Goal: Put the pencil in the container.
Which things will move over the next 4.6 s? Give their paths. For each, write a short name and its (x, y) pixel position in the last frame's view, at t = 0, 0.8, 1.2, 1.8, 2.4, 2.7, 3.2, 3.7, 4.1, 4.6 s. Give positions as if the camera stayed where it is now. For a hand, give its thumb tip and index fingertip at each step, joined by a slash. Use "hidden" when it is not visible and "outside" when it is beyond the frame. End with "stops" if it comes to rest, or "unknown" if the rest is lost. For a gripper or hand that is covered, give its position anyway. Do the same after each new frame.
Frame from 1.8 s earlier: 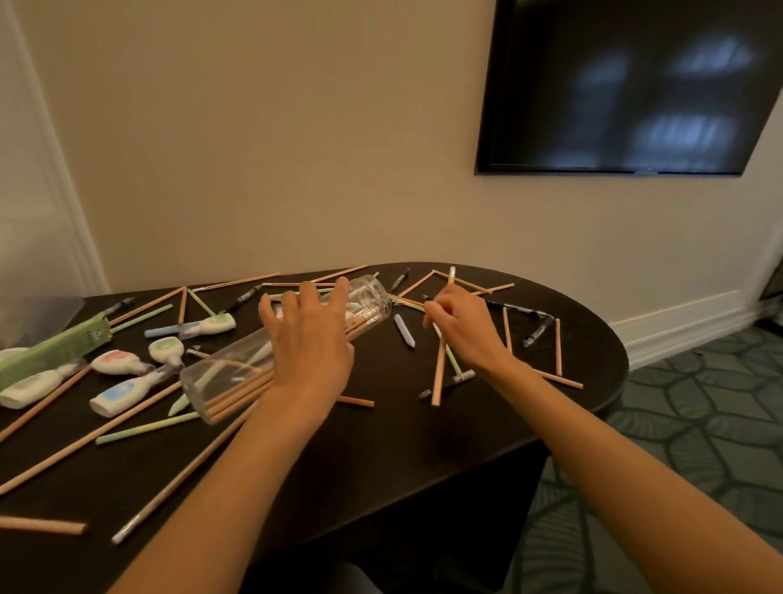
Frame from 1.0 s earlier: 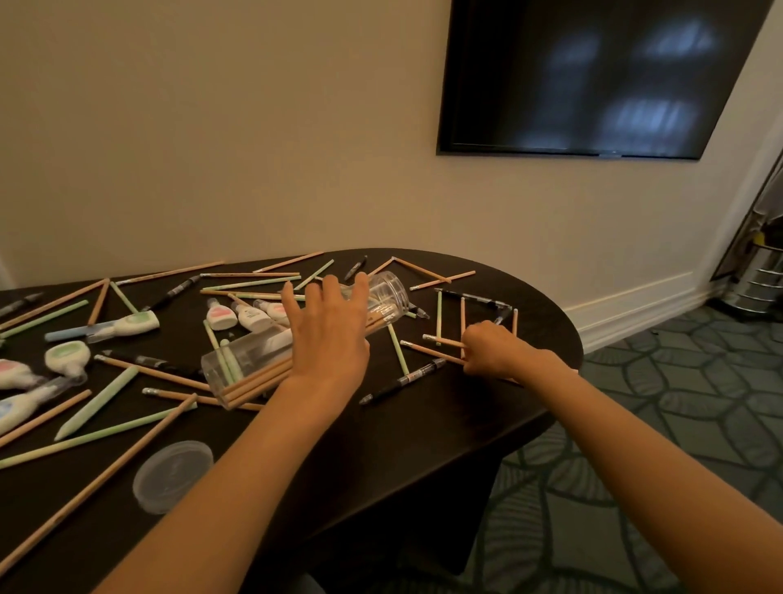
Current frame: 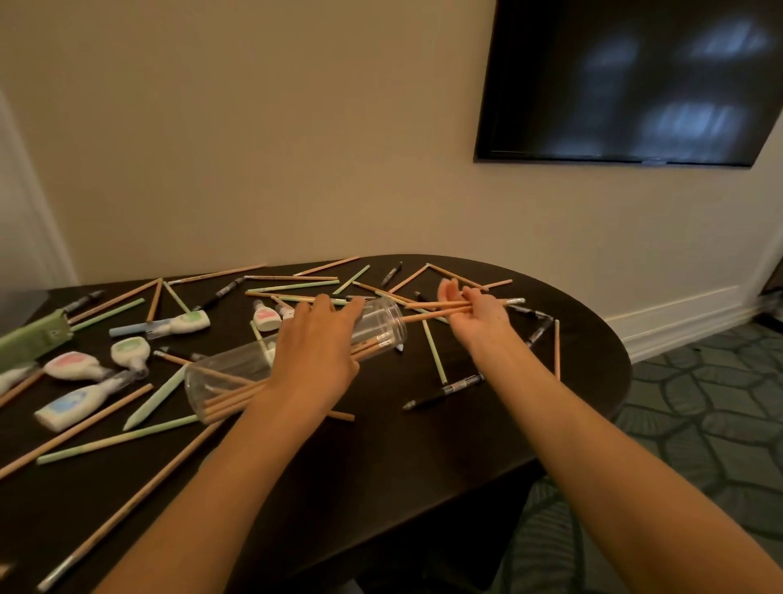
clear plastic tube container: (296, 360) (356, 350) (411, 344) (409, 323) (369, 317) (334, 319) (214, 324) (68, 358) (63, 375) (62, 376)
wooden pencil: (557, 350) (563, 353) (566, 354) (508, 317) (488, 264) (445, 242) (275, 272) hidden hidden hidden
wooden pencil: (507, 339) (507, 339) (507, 339) (509, 340) (493, 269) (448, 241) (269, 274) hidden hidden hidden
wooden pencil: (330, 414) (330, 414) (330, 414) (330, 414) (330, 414) (330, 414) (330, 414) (330, 414) (258, 399) (229, 355)
left hand: (359, 352)/(361, 284) (413, 344)/(408, 277) (458, 345)/(462, 283) (452, 323)/(458, 266) (415, 313)/(419, 254) (390, 314)/(383, 251) (276, 312)/(264, 246) (141, 338)/(131, 270) (135, 357)/(121, 290) (132, 357)/(117, 289)
right hand: (465, 286)/(453, 278) (503, 313)/(509, 312) (551, 358)/(565, 364) (499, 334)/(505, 333) (475, 263)/(473, 273) (432, 239)/(427, 247) (305, 252)/(297, 257) (223, 283)/(211, 292) (216, 393)/(225, 386) (201, 363)/(215, 357)

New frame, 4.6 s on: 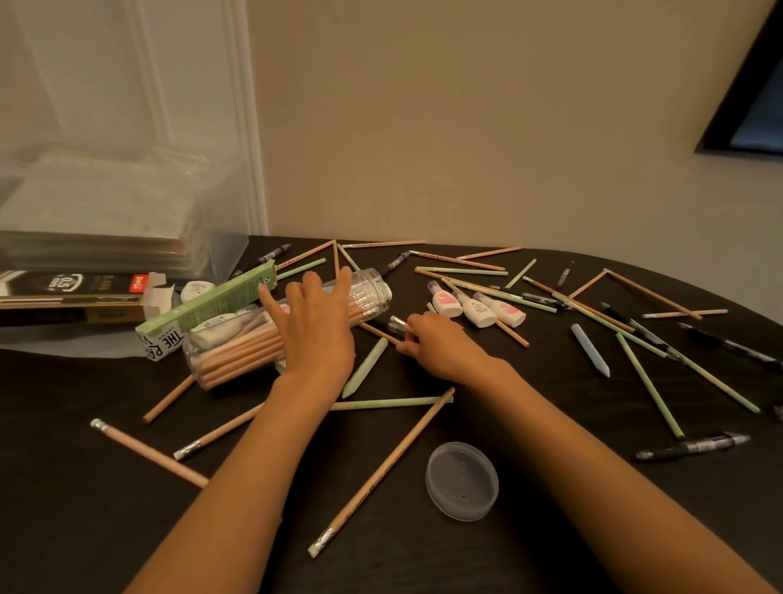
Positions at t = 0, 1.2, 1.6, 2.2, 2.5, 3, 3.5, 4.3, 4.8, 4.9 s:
clear plastic tube container: (289, 329) (321, 329) (324, 330) (328, 325) (330, 306) (234, 352) (90, 444) (81, 388) (188, 329) (214, 322)
wooden pencil: (434, 343) (478, 304) (411, 306) hidden hidden hidden hidden hidden hidden hidden
wooden pencil: (404, 344) (491, 301) (416, 300) hidden hidden hidden hidden hidden hidden hidden
wooden pencil: (382, 472) (382, 472) (382, 472) (382, 472) (382, 472) (382, 472) (364, 433) (325, 346) (377, 245) (389, 252)
wooden pencil: (245, 418) (245, 418) (245, 418) (245, 418) (245, 418) (245, 418) (245, 418) (253, 394) (369, 247) (384, 252)
left hand: (342, 322)/(341, 254) (374, 331)/(384, 263) (376, 327)/(386, 258) (381, 324)/(388, 255) (386, 306)/(396, 233) (310, 337)/(315, 262) (199, 395)/(174, 301) (168, 352)/(148, 274) (259, 307)/(246, 233) (282, 309)/(271, 234)
right hand: (394, 341)/(403, 336) (524, 295)/(513, 286) (429, 277)/(416, 280) (450, 256)/(411, 307) (465, 243)/(428, 276) (399, 396)/(381, 392) (358, 437)/(350, 435) (286, 378)/(274, 369) (348, 230)/(353, 259) (360, 222)/(353, 238)

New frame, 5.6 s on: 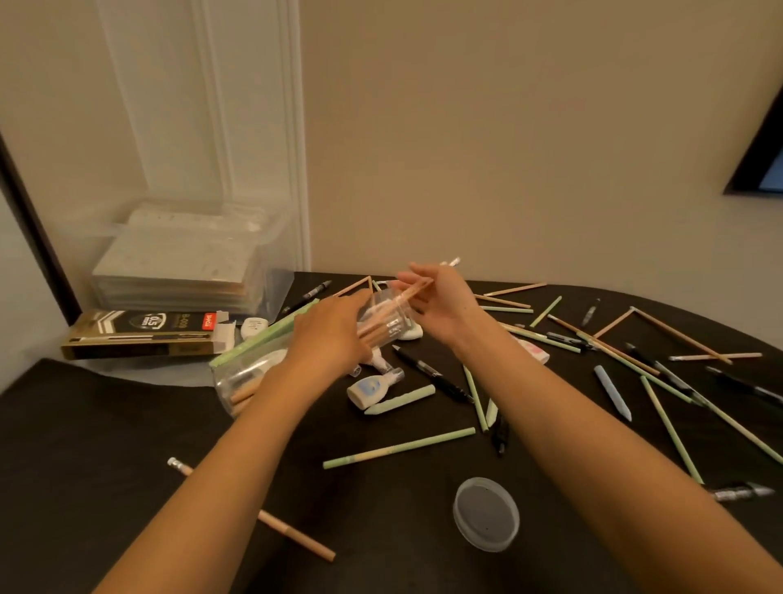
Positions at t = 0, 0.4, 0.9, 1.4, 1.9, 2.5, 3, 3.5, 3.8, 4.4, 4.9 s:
clear plastic tube container: (311, 355) (263, 358) (83, 438) (132, 403) (188, 370) (222, 364) (222, 358) (279, 364) (319, 370) (311, 336) (284, 289)
wooden pencil: (259, 516) (259, 516) (247, 517) (316, 381) (302, 382) (332, 374) (352, 358) (432, 305) (437, 312) hidden hidden
wooden pencil: (259, 407) (259, 407) (259, 407) (259, 407) (293, 407) (342, 394) (352, 386) (438, 306) (446, 310) hidden hidden
left hand: (371, 351)/(373, 289) (328, 346)/(317, 287) (179, 408)/(159, 361) (207, 378)/(192, 337) (255, 350)/(237, 302) (284, 347)/(267, 297) (284, 340)/(268, 290) (337, 360)/(337, 295) (374, 369)/(378, 302) (364, 327)/(353, 272) (331, 275)/(309, 246)
right hand: (405, 273)/(395, 273) (378, 269)/(354, 303) (213, 514)/(233, 495) (309, 387)/(301, 376) (305, 380)/(291, 372) (323, 383)/(328, 368) (336, 361)/(346, 357) (426, 295)/(420, 287) (429, 301)/(431, 294) (402, 269)/(375, 297) (377, 288)/(384, 296)

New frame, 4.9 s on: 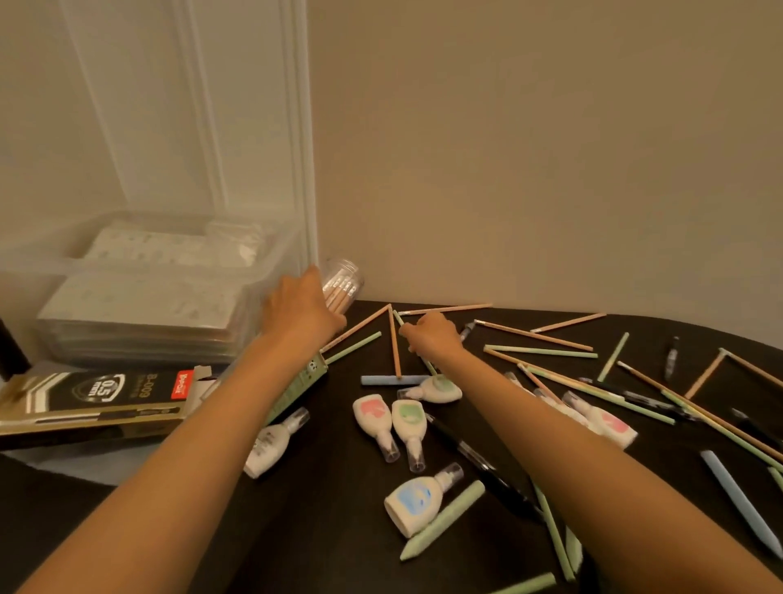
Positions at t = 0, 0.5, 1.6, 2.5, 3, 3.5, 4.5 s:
clear plastic tube container: (281, 337) (298, 306) (306, 301) (458, 403) (489, 424) (501, 444) (446, 379)
wooden pencil: (394, 340) (380, 311) (380, 307) (624, 332) (667, 353) hidden hidden
wooden pencil: (355, 328) (355, 328) (347, 315) (642, 337) (707, 367) hidden hidden
wooden pencil: (590, 431) (590, 431) (590, 431) (590, 431) (590, 431) (590, 431) (575, 415)
left hand: (342, 317)/(315, 278) (344, 290)/(317, 259) (349, 290)/(324, 254) (542, 434)/(555, 334) (594, 439)/(571, 326) (623, 464)/(590, 349) (527, 387)/(507, 323)
right hand: (400, 328)/(408, 336) (379, 315)/(378, 308) (353, 321)/(339, 309) (621, 312)/(594, 306) (632, 345)/(635, 352) (732, 343)/(669, 387) (597, 447)/(604, 428)

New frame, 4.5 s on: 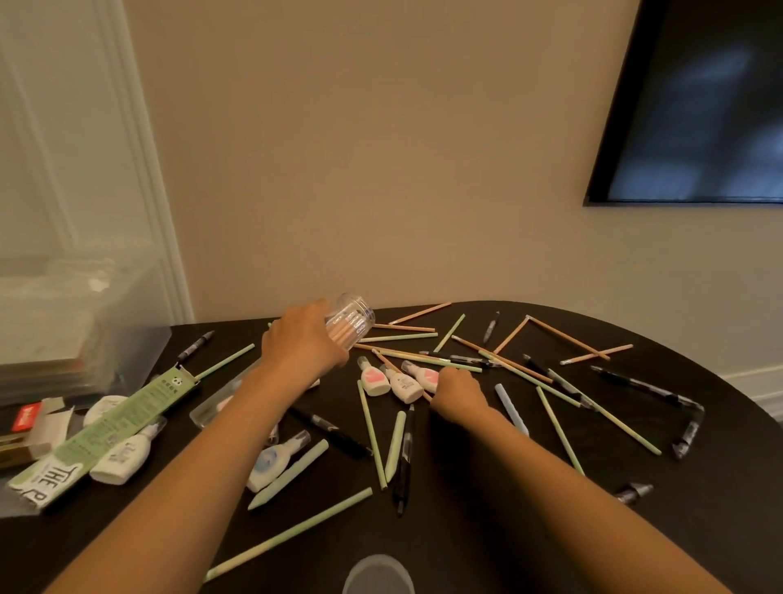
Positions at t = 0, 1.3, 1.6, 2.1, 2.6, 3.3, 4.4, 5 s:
clear plastic tube container: (284, 363) (321, 348) (324, 348) (321, 347) (315, 345) (348, 342) (354, 352) (354, 367)
wooden pencil: (410, 380) (440, 341) (440, 344) (433, 349) (437, 294) (518, 228) (489, 344) (455, 287)
wooden pencil: (410, 356) (410, 356) (410, 356) (419, 357) (414, 325) (488, 335) (493, 341) (462, 289)
left hand: (346, 356)/(331, 312) (369, 338)/(352, 299) (372, 343)/(355, 298) (369, 342)/(354, 298) (363, 338)/(349, 295) (407, 335)/(393, 283) (407, 352)/(392, 301) (410, 378)/(414, 315)
right hand: (428, 401)/(436, 386) (432, 357)/(433, 354) (432, 362)/(431, 358) (426, 363)/(429, 363) (428, 316)/(424, 320) (496, 260)/(486, 273) (468, 359)/(459, 363) (442, 287)/(436, 284)

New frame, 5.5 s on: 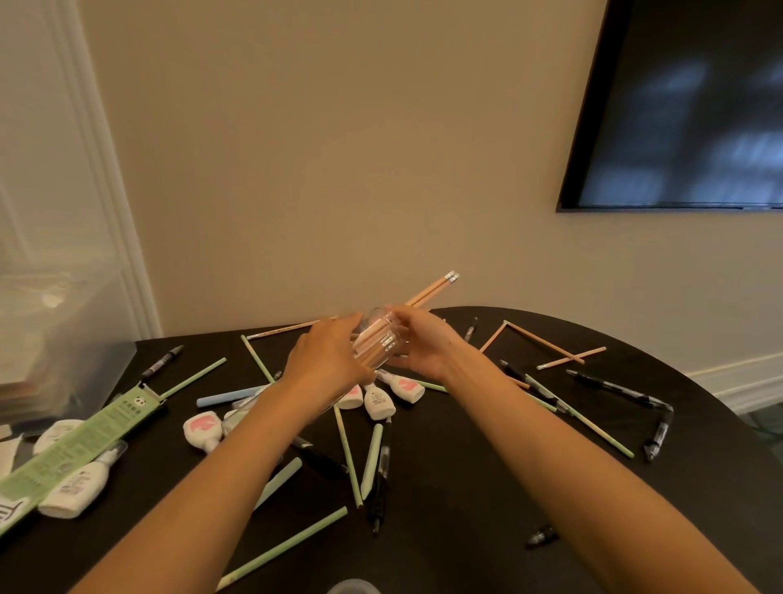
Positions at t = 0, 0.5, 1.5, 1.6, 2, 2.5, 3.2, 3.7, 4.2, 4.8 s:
clear plastic tube container: (318, 374) (326, 371) (361, 362) (372, 357) (368, 350) (389, 343) (392, 344) (369, 343) (328, 357) (404, 359)
wooden pencil: (477, 362) (477, 362) (477, 362) (477, 362) (481, 369) (510, 334) (485, 339) (476, 280) (396, 309) hidden
wooden pencil: (491, 339) (491, 339) (491, 339) (491, 339) (491, 339) (491, 339) (488, 343) (477, 285) (389, 321) hidden
left hand: (375, 374)/(362, 314) (383, 375)/(369, 314) (411, 366)/(403, 316) (419, 362)/(410, 314) (414, 356)/(406, 311) (432, 347)/(427, 309) (434, 349)/(430, 307) (417, 351)/(416, 300) (384, 363)/(376, 308) (456, 369)/(451, 319)
right hand: (380, 314)/(380, 318) (395, 307)/(393, 311) (465, 307)/(447, 320) (485, 327)/(474, 338) (489, 372)/(492, 368) (498, 341)/(496, 345) (478, 344)/(481, 348) (441, 289)/(443, 289) (427, 284)/(418, 283) (493, 307)/(480, 320)

